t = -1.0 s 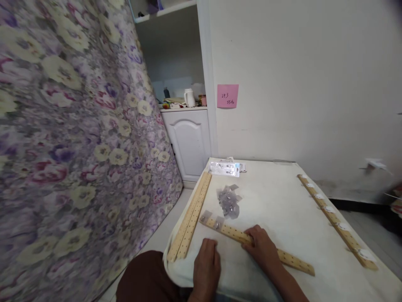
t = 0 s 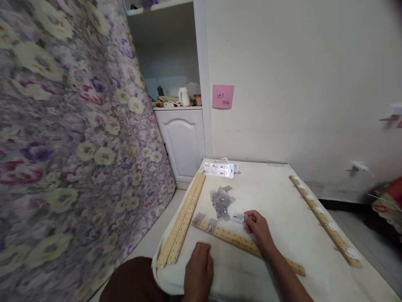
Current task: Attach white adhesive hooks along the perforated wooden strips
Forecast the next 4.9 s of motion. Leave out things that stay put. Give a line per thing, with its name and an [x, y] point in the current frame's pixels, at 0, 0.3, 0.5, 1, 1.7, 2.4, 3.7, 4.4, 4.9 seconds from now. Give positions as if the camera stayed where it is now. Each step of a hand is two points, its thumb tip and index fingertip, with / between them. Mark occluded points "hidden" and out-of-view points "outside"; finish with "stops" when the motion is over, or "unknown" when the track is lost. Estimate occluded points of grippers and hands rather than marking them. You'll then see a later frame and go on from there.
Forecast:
clear square adhesive hook: [239, 218] [239, 227] [242, 235] [245, 256] [228, 234] stops
left hand: [208, 255]/[212, 252] [209, 254]/[213, 250] [221, 255]/[222, 251] [239, 254]/[239, 268] [223, 248]/[225, 251] [222, 252]/[227, 241] stops
right hand: [245, 216]/[245, 217] [245, 223]/[245, 222] [247, 231]/[246, 228] [250, 249]/[245, 243] [232, 227]/[226, 226] [231, 226]/[226, 225] [231, 225]/[226, 224] [228, 231]/[226, 225] [227, 232]/[226, 224]

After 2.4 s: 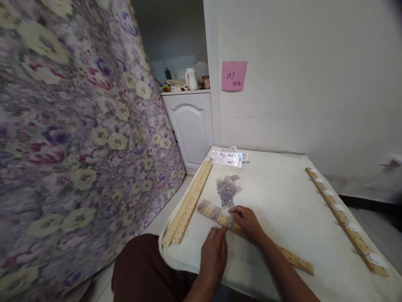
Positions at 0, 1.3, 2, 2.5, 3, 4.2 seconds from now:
clear square adhesive hook: hidden hidden hidden hidden [232, 200] [262, 216]
left hand: [223, 239]/[229, 229] [222, 240]/[228, 227] [222, 240]/[229, 226] [222, 240]/[229, 227] [223, 238]/[226, 227] [226, 245]/[229, 239]
right hand: [234, 214]/[229, 213] [234, 213]/[229, 212] [231, 219]/[229, 213] [229, 219]/[229, 212] [234, 202]/[231, 199] [264, 220]/[263, 223]

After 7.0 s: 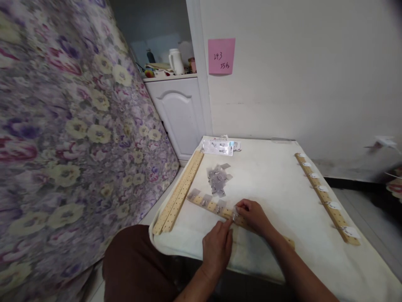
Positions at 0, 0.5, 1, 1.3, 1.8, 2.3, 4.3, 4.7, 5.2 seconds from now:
clear square adhesive hook: hidden hidden hidden hidden hidden hidden hidden [227, 187] [244, 200]
right hand: [238, 209]/[236, 210] [239, 209]/[237, 210] [239, 209]/[237, 210] [239, 209]/[237, 210] [239, 208]/[237, 209] [239, 208]/[238, 210] [247, 205]/[244, 204] [248, 201]/[245, 200] [253, 195]/[249, 197]

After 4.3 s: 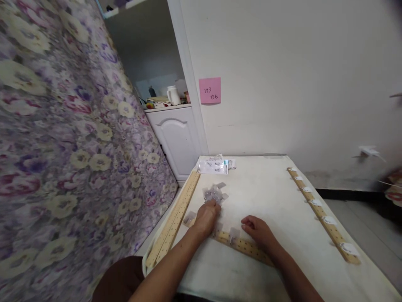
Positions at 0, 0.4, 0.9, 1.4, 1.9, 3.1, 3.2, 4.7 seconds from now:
clear square adhesive hook: hidden [223, 209] [237, 221] [238, 238] [234, 236] [252, 242] stops
right hand: [244, 226]/[242, 225] [244, 223]/[242, 222] [246, 216]/[243, 218] [238, 230]/[237, 234] [237, 238]/[236, 234] [255, 238]/[250, 235] stops

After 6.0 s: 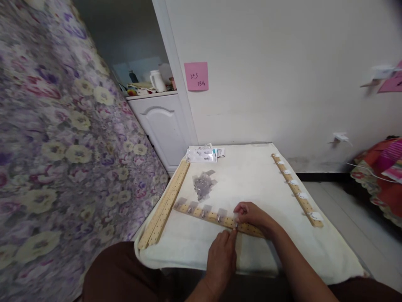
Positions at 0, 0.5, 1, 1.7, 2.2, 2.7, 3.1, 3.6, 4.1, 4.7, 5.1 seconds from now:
clear square adhesive hook: hidden hidden hidden hidden [224, 200] [242, 212] [259, 228] [256, 225] stops
left hand: [229, 250]/[236, 232] [229, 251]/[236, 230] [223, 230]/[229, 225] [198, 196]/[200, 199] [216, 197]/[218, 200] [234, 218]/[236, 214] [246, 250]/[252, 252] [246, 250]/[254, 240] [247, 251]/[255, 234] stops
right hand: [239, 222]/[236, 215] [239, 221]/[236, 214] [241, 211]/[240, 209] [239, 210]/[239, 208] [239, 200]/[238, 202] [245, 205]/[243, 204] [259, 220]/[254, 219] [257, 219]/[250, 218] stops

